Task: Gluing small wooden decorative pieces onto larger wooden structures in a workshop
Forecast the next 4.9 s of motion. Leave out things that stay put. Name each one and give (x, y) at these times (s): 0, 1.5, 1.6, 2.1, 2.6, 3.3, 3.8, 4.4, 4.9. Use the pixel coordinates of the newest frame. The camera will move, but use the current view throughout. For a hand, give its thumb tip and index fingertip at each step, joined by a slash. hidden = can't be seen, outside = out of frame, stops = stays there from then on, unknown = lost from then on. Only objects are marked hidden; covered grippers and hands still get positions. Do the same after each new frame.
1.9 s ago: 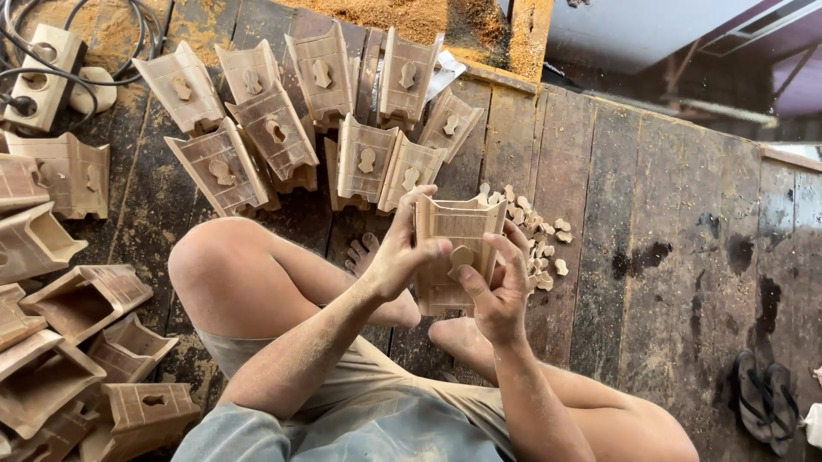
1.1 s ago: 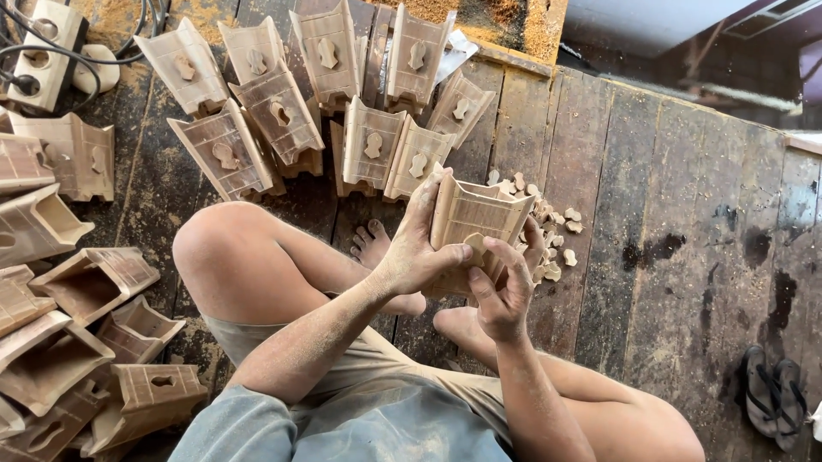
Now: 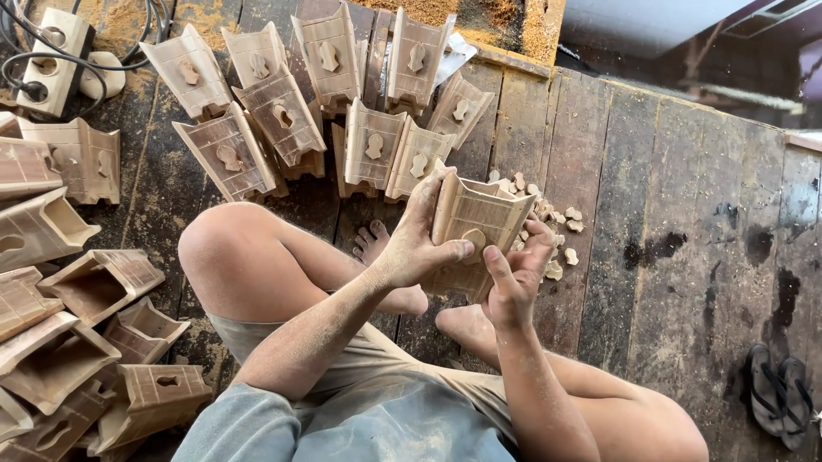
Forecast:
hollow tapered wooden box: (478, 234) (471, 233) (471, 233) (473, 234) (473, 232) (466, 230) (457, 226) stops
small wooden decorative piece: (473, 243) (468, 243) (468, 243) (470, 244) (471, 243) (463, 241) (453, 227) (451, 242) (449, 241)
left hand: (474, 251)/(452, 172) (472, 238)/(438, 162) (474, 238)/(439, 162) (477, 238)/(441, 166) (474, 238)/(441, 167) (472, 245)/(434, 158) (458, 234)/(417, 157) (451, 244)/(412, 155) (448, 250)/(413, 155)
right hand: (480, 248)/(523, 224) (470, 249)/(512, 233) (472, 248)/(514, 232) (475, 247)/(517, 230) (475, 247)/(517, 231) (470, 246)/(509, 230) (452, 277)/(473, 254) (453, 248)/(472, 231) (501, 206)/(533, 196)

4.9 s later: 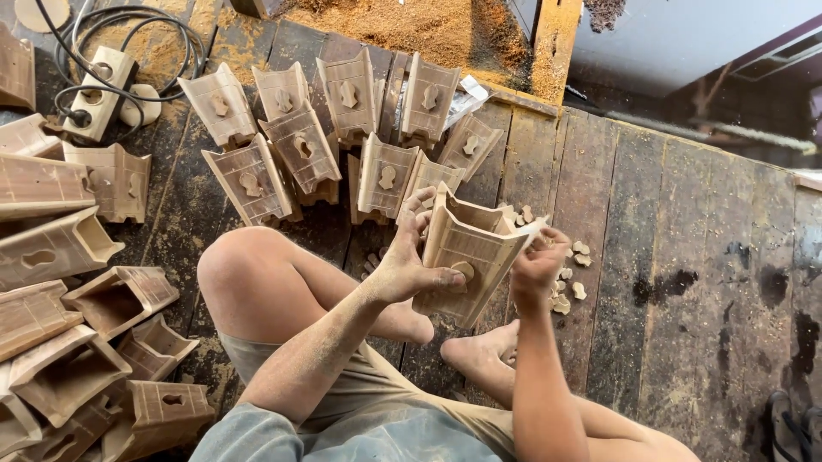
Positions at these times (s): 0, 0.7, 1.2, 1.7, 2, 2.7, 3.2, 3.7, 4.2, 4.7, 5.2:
hollow tapered wooden box: (470, 257) (474, 260) (477, 258) (476, 259) (475, 257) (470, 254) (468, 254) (472, 255) (475, 251) (484, 239) (476, 231)
small wooden decorative piece: (462, 271) (470, 272) (472, 273) (471, 273) (470, 272) (468, 263) (467, 259) (469, 257) (473, 252) (493, 242) (494, 235)
white glue bottle: (532, 231) (533, 282) (528, 282) (523, 282) (530, 283) (524, 291) (521, 285) (521, 284) (543, 282) (539, 298) (504, 284)
left hand: (461, 280)/(431, 188) (464, 283)/(447, 193) (467, 283)/(452, 198) (465, 283)/(449, 195) (464, 283)/(446, 198) (463, 269)/(434, 191) (467, 269)/(438, 196) (466, 264)/(440, 198) (466, 252)/(443, 197) (456, 244)/(442, 205) (479, 242)/(439, 217)
right hand: (514, 237)/(546, 229) (544, 278)/(552, 264) (534, 276)/(545, 268) (524, 274)/(536, 270) (535, 276)/(543, 268) (521, 283)/(534, 280) (515, 276)/(526, 272) (511, 276)/(523, 273) (542, 278)/(555, 271) (529, 308)/(550, 303) (489, 281)/(509, 283)

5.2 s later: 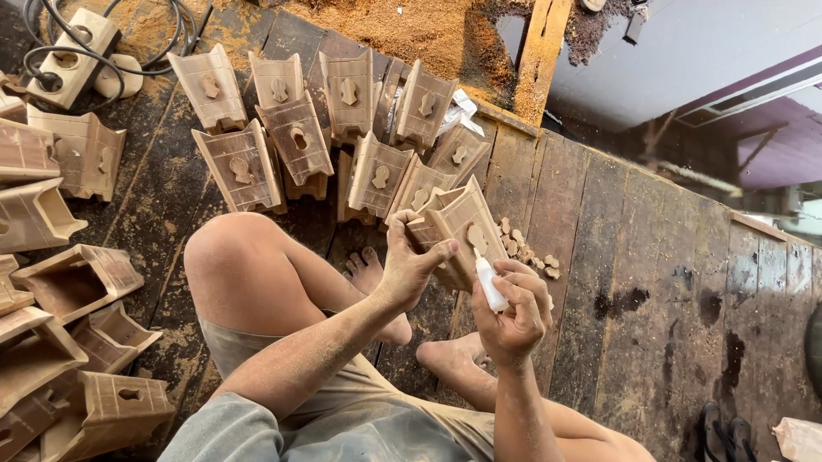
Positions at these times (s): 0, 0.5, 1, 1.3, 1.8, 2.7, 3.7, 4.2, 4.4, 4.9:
hollow tapered wooden box: (460, 235) (461, 233) (461, 233) (459, 232) (453, 232) (204, 15) (195, 81) stops
small wooden decorative piece: (477, 239) (479, 235) (479, 235) (477, 235) (470, 233) (208, 14) (194, 80) stops
white glue bottle: (491, 282) (490, 279) (489, 277) (490, 278) (493, 277) (529, 261) (449, 278) (452, 296) (430, 283) (430, 283)
left hand: (467, 243)/(428, 219) (468, 241)/(426, 218) (469, 242)/(426, 218) (468, 238)/(426, 217) (463, 234)/(422, 216) (172, 9)/outside (185, 80)/(173, 64) (161, 91)/(165, 80) (60, 132)/(78, 126) (137, 313)/(118, 287)
right hand: (477, 279)/(495, 281) (477, 272)/(491, 274) (476, 268)/(488, 270) (479, 271)/(492, 273) (484, 271)/(499, 270) (539, 265)/(538, 258) (440, 288)/(448, 279) (445, 315)/(456, 292) (474, 303)/(471, 286) (465, 256)/(471, 245)

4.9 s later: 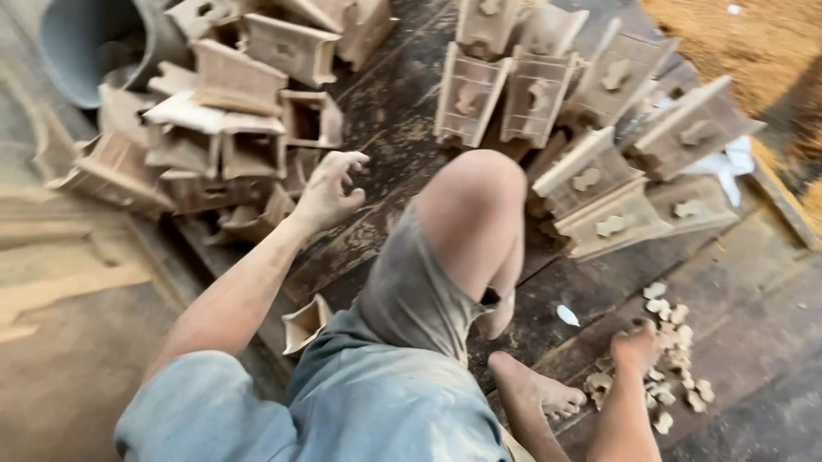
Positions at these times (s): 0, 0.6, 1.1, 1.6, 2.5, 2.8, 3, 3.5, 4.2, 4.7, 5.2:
hollow tapered wooden box: (306, 325) (306, 354) (288, 326) (380, 339) (653, 380) (644, 381) (640, 381) (638, 385) (629, 382) (632, 380) (666, 355)
small wooden decorative piece: hidden hidden hidden hidden hidden hidden hidden hidden (647, 401) (637, 398) (687, 362)
left hand: (357, 194)/(360, 169) (330, 351)/(349, 302) (301, 323)/(302, 279) unknown
right hand: (623, 332)/(638, 325) (648, 351)/(667, 342) (689, 368)/(713, 373) (699, 400)/(739, 413) (661, 400)/(682, 406) (661, 400)/(684, 403) (663, 401)/(684, 403) (659, 405)/(685, 406) (636, 399)/(656, 394) (623, 398)/(642, 392) (706, 374)/(716, 381)

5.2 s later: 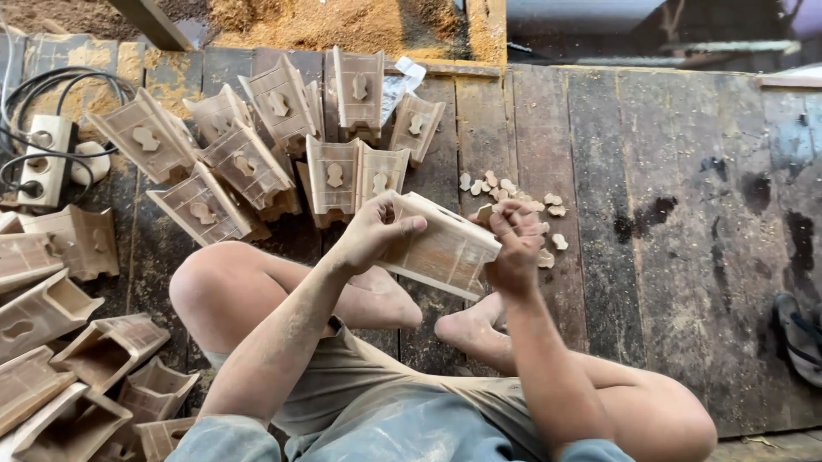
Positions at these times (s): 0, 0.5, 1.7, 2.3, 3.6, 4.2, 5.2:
small wooden decorative piece: (485, 214) (491, 220) (440, 260) (446, 252) stops
left hand: (420, 225)/(403, 214) (394, 195)/(370, 195) (432, 255)/(425, 188) (447, 264)/(413, 186) (439, 265)/(411, 183) (446, 263)/(414, 181) (444, 257)/(416, 185)
right hand: (499, 210)/(509, 206) (506, 225)/(522, 218) (451, 273)/(456, 277) (453, 258)/(462, 246) (435, 273)/(446, 241) (443, 269)/(455, 246) (450, 278)/(461, 244)

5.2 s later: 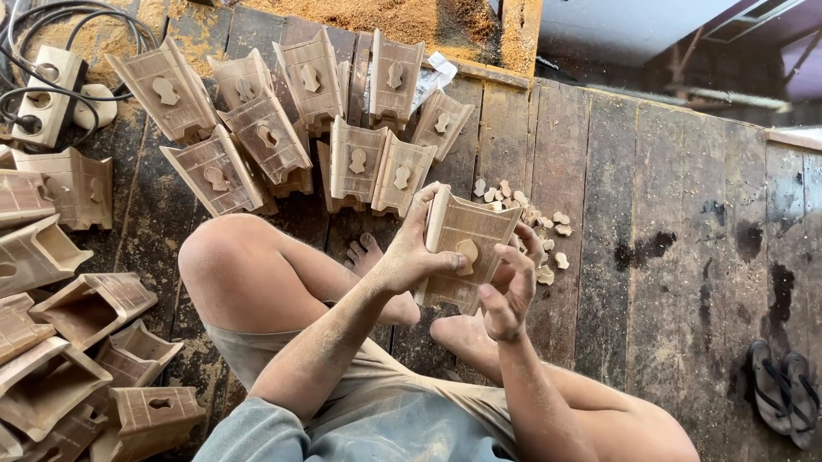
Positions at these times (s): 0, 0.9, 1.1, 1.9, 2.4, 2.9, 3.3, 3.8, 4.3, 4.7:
white glue bottle: hidden hidden hidden (547, 268) (524, 271) (523, 275) stops
hollow tapered wooden box: (467, 252) (442, 237) (441, 234) (456, 254) (460, 254) (466, 259) stops
small wooden decorative piece: (465, 255) (440, 238) (439, 235) (446, 254) (459, 254) (466, 259) stops
left hand: (467, 261)/(447, 185) (443, 243)/(419, 182) (444, 241)/(418, 179) (441, 257)/(432, 203) (455, 258)/(435, 208) (465, 262)/(438, 206) (465, 263)/(439, 207) stops
right hand: (471, 282)/(487, 251) (465, 246)/(465, 250) (461, 239)/(464, 235) (546, 280)/(556, 243) (530, 276)/(541, 264) (523, 274)/(549, 268) stops

